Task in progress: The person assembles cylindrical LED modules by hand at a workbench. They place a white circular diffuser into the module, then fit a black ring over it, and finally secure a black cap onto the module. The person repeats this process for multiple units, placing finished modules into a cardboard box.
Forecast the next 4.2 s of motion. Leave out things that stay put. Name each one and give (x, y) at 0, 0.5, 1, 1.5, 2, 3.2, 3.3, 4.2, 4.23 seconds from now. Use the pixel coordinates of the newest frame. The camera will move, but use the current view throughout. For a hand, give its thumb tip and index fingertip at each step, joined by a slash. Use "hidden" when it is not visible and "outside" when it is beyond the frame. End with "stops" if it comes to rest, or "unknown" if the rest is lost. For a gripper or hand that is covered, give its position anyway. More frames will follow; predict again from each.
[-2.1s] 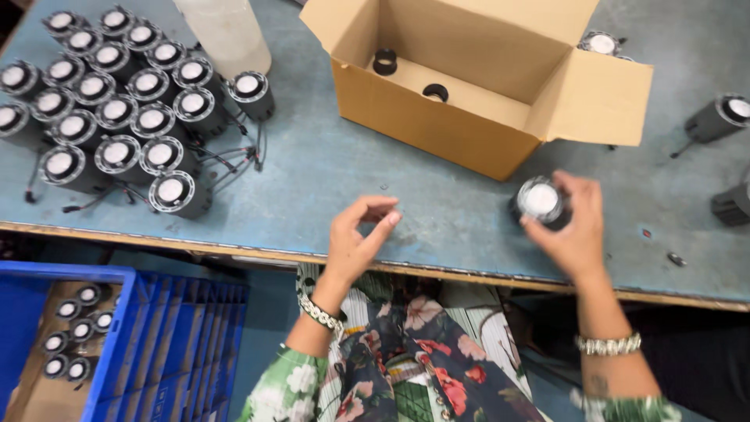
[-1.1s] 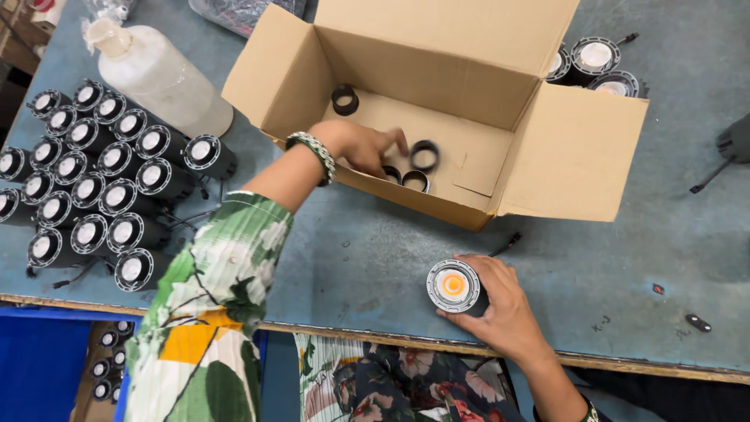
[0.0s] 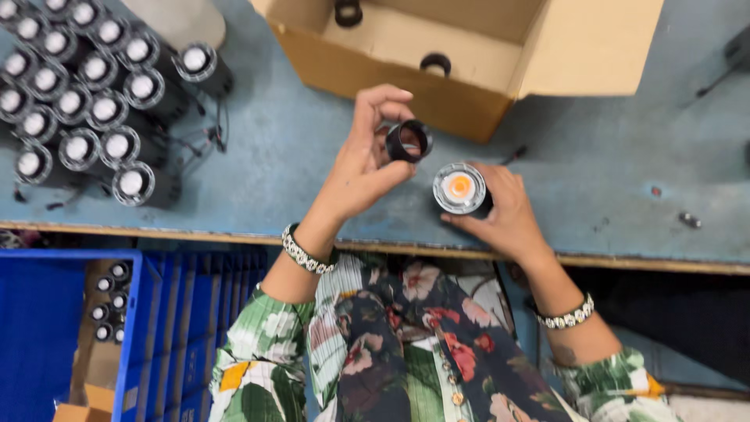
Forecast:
black cylindrical LED module with wire: (463, 190) (447, 197) (445, 199) (445, 201) (440, 198) (441, 195) (441, 196) (447, 200) (447, 199)
black plastic ring: (408, 141) (432, 200) (439, 193) (440, 196) (433, 195) (427, 187) (427, 189) (437, 195) (438, 195)
left hand: (411, 170)/(409, 112) (433, 220)/(447, 179) (433, 215)/(451, 178) (429, 213)/(454, 185) (414, 218)/(444, 178) (425, 201)/(434, 170) (426, 204)/(431, 173) (426, 201)/(429, 184) (424, 201)/(428, 185)
right hand: (448, 220)/(467, 168) (435, 221)/(444, 172) (430, 222)/(444, 175) (429, 224)/(443, 181) stops

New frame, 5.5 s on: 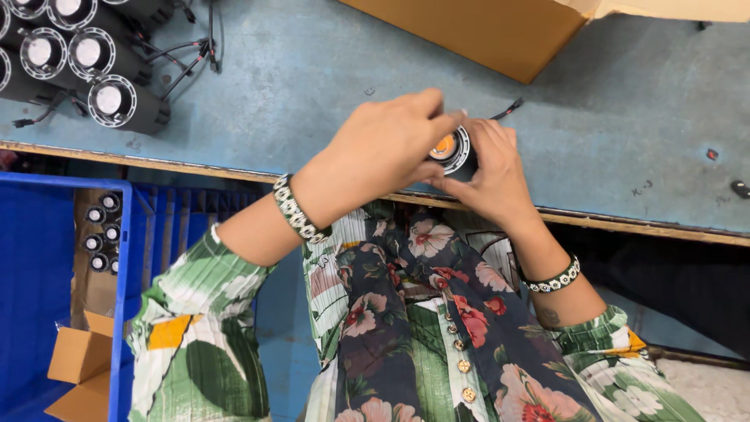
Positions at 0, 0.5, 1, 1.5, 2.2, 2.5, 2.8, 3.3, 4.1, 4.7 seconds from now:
left hand: (435, 166)/(447, 127) (440, 168)/(457, 127) (440, 174)/(454, 121) (421, 165)/(456, 132) (422, 167)/(456, 135) (421, 178)/(454, 133) (428, 173)/(446, 128) (425, 167)/(438, 137) (428, 170)/(452, 130) (444, 176)/(442, 130)
right hand: (433, 177)/(458, 120) (432, 177)/(452, 121) (431, 179)/(453, 121) (430, 181)/(449, 124) (431, 182)/(447, 132) (427, 185)/(451, 123) stops

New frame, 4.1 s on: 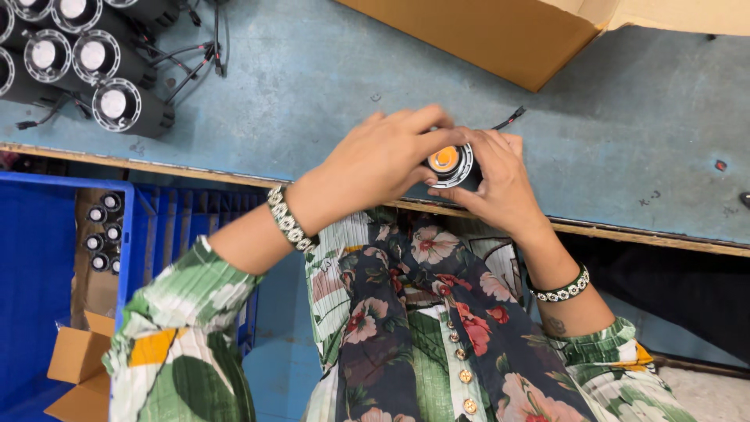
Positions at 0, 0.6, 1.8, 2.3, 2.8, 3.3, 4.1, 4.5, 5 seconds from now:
black cylindrical LED module with wire: (452, 164) (444, 162) (435, 159) (438, 156) (426, 158) stops
black plastic ring: (444, 157) (440, 159) (436, 155) (436, 151) (425, 155) (430, 155) (427, 151) stops
left hand: (432, 177)/(457, 137) (448, 183)/(447, 137) (448, 186)/(433, 124) (425, 195)/(419, 106) (440, 189)/(421, 118) (444, 186)/(422, 118) (442, 180)/(423, 118) stops
right hand: (434, 191)/(455, 131) (432, 190)/(451, 131) (437, 187)/(443, 130) (429, 192)/(445, 113) (430, 182)/(416, 135) (442, 177)/(414, 142) (417, 175)/(421, 127) (435, 173)/(413, 137) (436, 172)/(412, 136)

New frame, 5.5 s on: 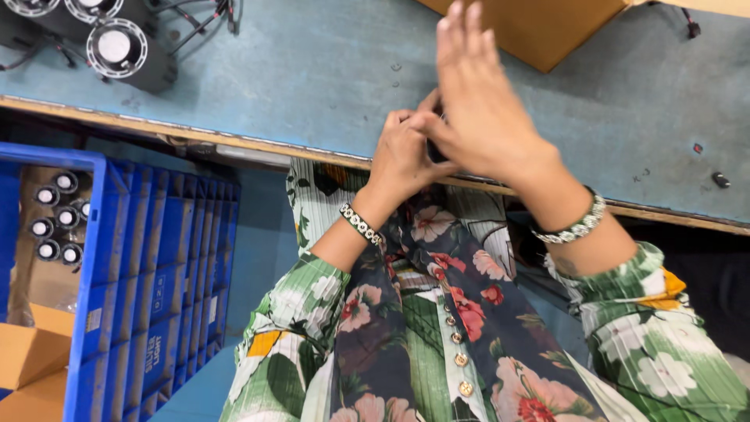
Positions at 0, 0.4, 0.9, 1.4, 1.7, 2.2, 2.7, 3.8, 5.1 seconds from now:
black cylindrical LED module with wire: (437, 141) (446, 146) (453, 140) (457, 139) (456, 140) (464, 140) (467, 145) (452, 143) (453, 143)
black plastic ring: (466, 132) (467, 134) (468, 136) (471, 134) (471, 135) (519, 121) (533, 123) (467, 137) (467, 137)
left hand: (460, 167)/(444, 91) (466, 170)/(451, 93) (466, 174)/(461, 104) (468, 175)/(459, 106) (470, 173)/(459, 105) (470, 175)/(464, 105) (471, 177)/(468, 110) (472, 174)/(459, 107) (471, 176)/(460, 107)
right hand: (401, 120)/(448, 15) (427, 113)/(443, 20) (467, 156)/(458, 118) (465, 152)/(472, 113) (462, 157)/(461, 114) (526, 136)/(533, 97) (534, 142)/(546, 101) (478, 157)/(454, 125) (478, 163)/(458, 135)

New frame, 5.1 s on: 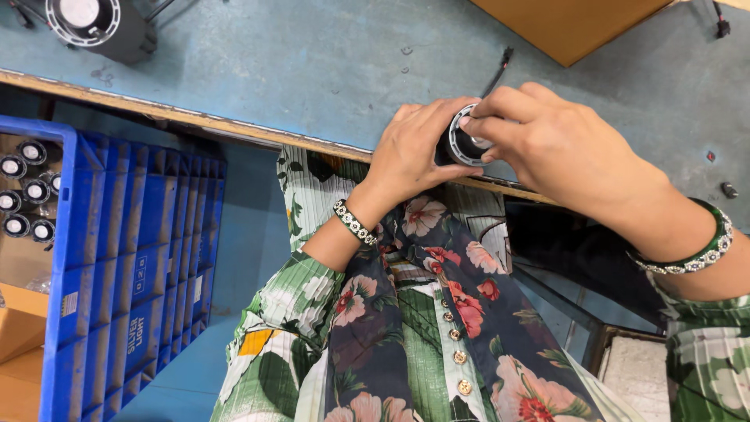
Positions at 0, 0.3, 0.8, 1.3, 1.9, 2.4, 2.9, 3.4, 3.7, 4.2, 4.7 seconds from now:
black cylindrical LED module with wire: (463, 136) (462, 137) (465, 138) (463, 131) (465, 134) (465, 134) (450, 126) (627, 116) outside stops
black plastic ring: (479, 131) (480, 135) (480, 136) (481, 130) (481, 131) (524, 85) (568, 176) (614, 227) (634, 195) (647, 174) (687, 173)
left hand: (478, 172)/(472, 97) (476, 171)/(473, 99) (470, 177)/(468, 100) (466, 161)/(463, 97) (468, 163)/(463, 99) (461, 163)/(462, 99) (480, 151)/(457, 83) (635, 154)/(662, 75) (719, 114)/outside outside (662, 70)/(660, 10)
right hand: (490, 160)/(470, 128) (482, 159)/(476, 122) (471, 166)/(489, 111) (460, 150)/(502, 111) (476, 152)/(507, 103) (521, 82)/(547, 90) (586, 186)/(566, 165) (626, 245)/(607, 213) (642, 210)/(634, 187) (633, 182)/(657, 166) (679, 182)/(703, 158)

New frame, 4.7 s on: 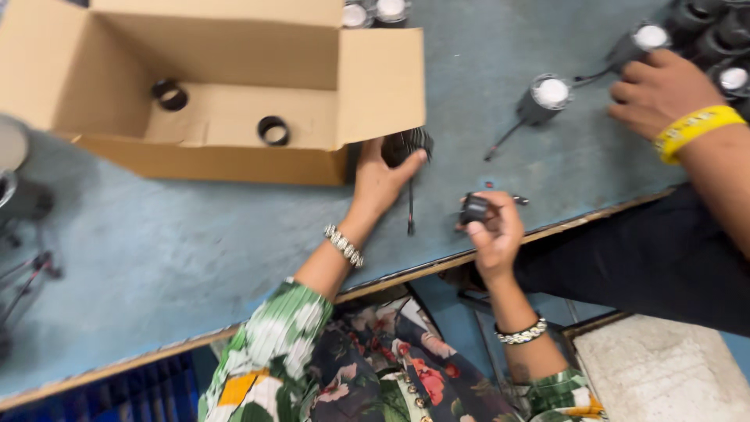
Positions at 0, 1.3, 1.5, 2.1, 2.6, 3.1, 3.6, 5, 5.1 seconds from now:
black plastic ring: (475, 211) (341, 243) (320, 251) (301, 260) (301, 257) (292, 262) (283, 268) (286, 262) (287, 263)
black cylindrical LED module with wire: (407, 145) (303, 246) (302, 250) (304, 252) (303, 251) (300, 252) stops
left hand: (419, 154)/(394, 124) (268, 233)/(295, 224) (270, 234)/(300, 224) (277, 236)/(300, 227) (271, 236)/(299, 226) (266, 233)/(301, 229) (265, 235)/(299, 227) stops
right hand: (471, 220)/(479, 195) (348, 257)/(339, 223) (332, 266)/(315, 235) (317, 276)/(287, 243) (316, 273)/(294, 239) (301, 280)/(286, 243) (297, 286)/(271, 246) (289, 282)/(299, 223) (285, 283)/(302, 214)

